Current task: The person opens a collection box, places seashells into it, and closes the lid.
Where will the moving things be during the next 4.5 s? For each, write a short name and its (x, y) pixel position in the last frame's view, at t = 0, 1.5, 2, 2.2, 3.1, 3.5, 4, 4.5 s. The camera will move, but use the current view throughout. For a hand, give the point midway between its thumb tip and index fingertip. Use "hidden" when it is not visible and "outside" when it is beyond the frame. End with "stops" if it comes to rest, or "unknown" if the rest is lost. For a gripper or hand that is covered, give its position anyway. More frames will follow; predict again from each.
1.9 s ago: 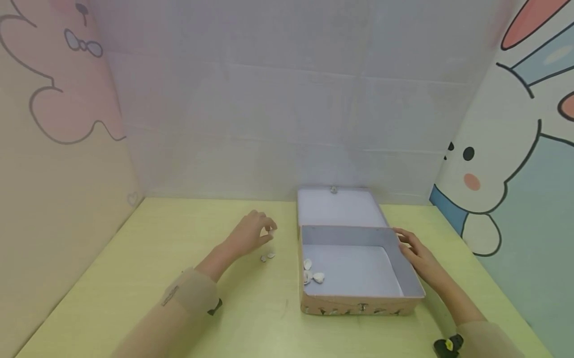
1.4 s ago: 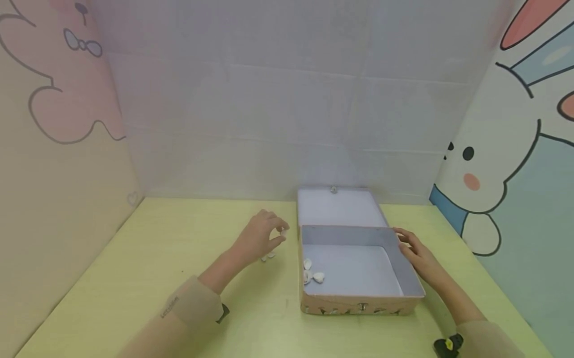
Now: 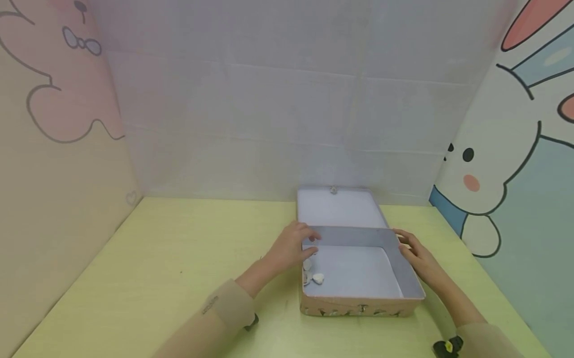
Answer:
left hand: (317, 245) (268, 244) (259, 255) (259, 258) (261, 263) (260, 262) (261, 263) (261, 256)

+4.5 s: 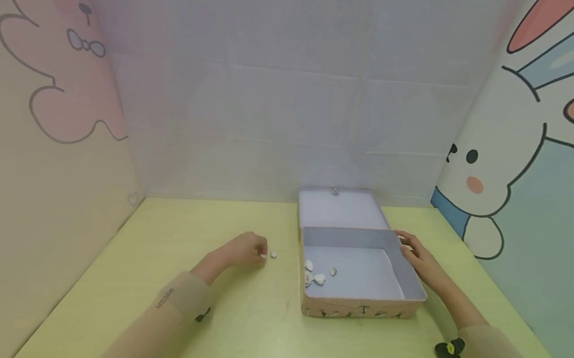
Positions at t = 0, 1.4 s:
small white seashell: (264, 257) (285, 242)
left hand: (262, 258) (284, 243)

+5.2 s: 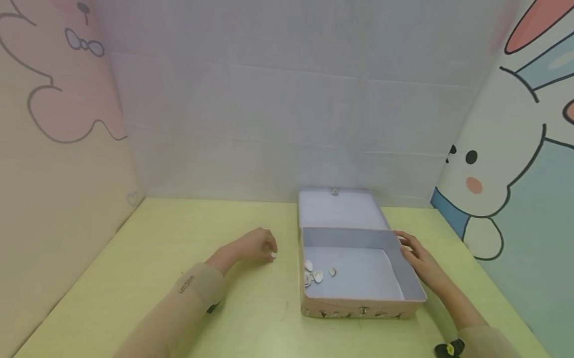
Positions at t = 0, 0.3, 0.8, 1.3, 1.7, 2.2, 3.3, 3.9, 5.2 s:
small white seashell: (274, 256) (274, 255) (273, 253) (275, 249) (286, 249) (307, 254) (339, 293) stops
left hand: (273, 256) (273, 257) (271, 255) (273, 251) (284, 249) (306, 255) (317, 253) (302, 247) (303, 256)
right hand: (397, 240) (397, 240) (397, 240) (397, 240) (397, 240) (397, 240) (398, 240) (397, 235) (386, 216)

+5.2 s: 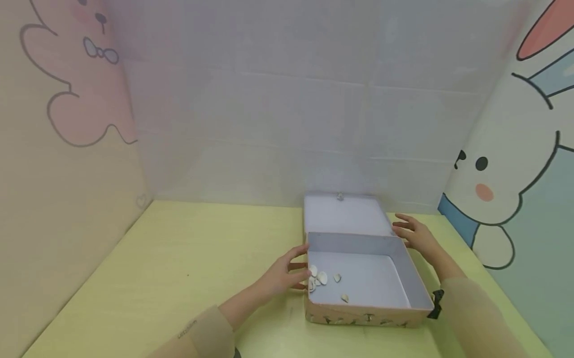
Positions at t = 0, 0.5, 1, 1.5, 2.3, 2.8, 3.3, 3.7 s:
right hand: (393, 220) (389, 219) (391, 217) (395, 211) (401, 206) (410, 207) (412, 214) (417, 217)

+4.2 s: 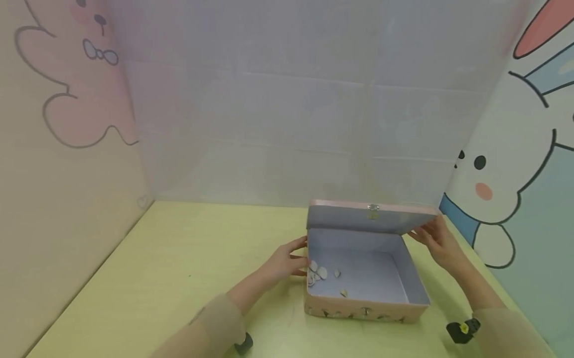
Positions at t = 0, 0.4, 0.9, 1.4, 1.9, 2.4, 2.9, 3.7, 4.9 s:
pink tin box with hinged lid: (363, 271) (361, 260) (359, 254) stops
left hand: (309, 248) (308, 239) (304, 225) (307, 235) (307, 234) (308, 234) (309, 239) (309, 239) unknown
right hand: (416, 218) (408, 225) (404, 232) (406, 241) (404, 241) (406, 238) (405, 239) (384, 242) (358, 272)

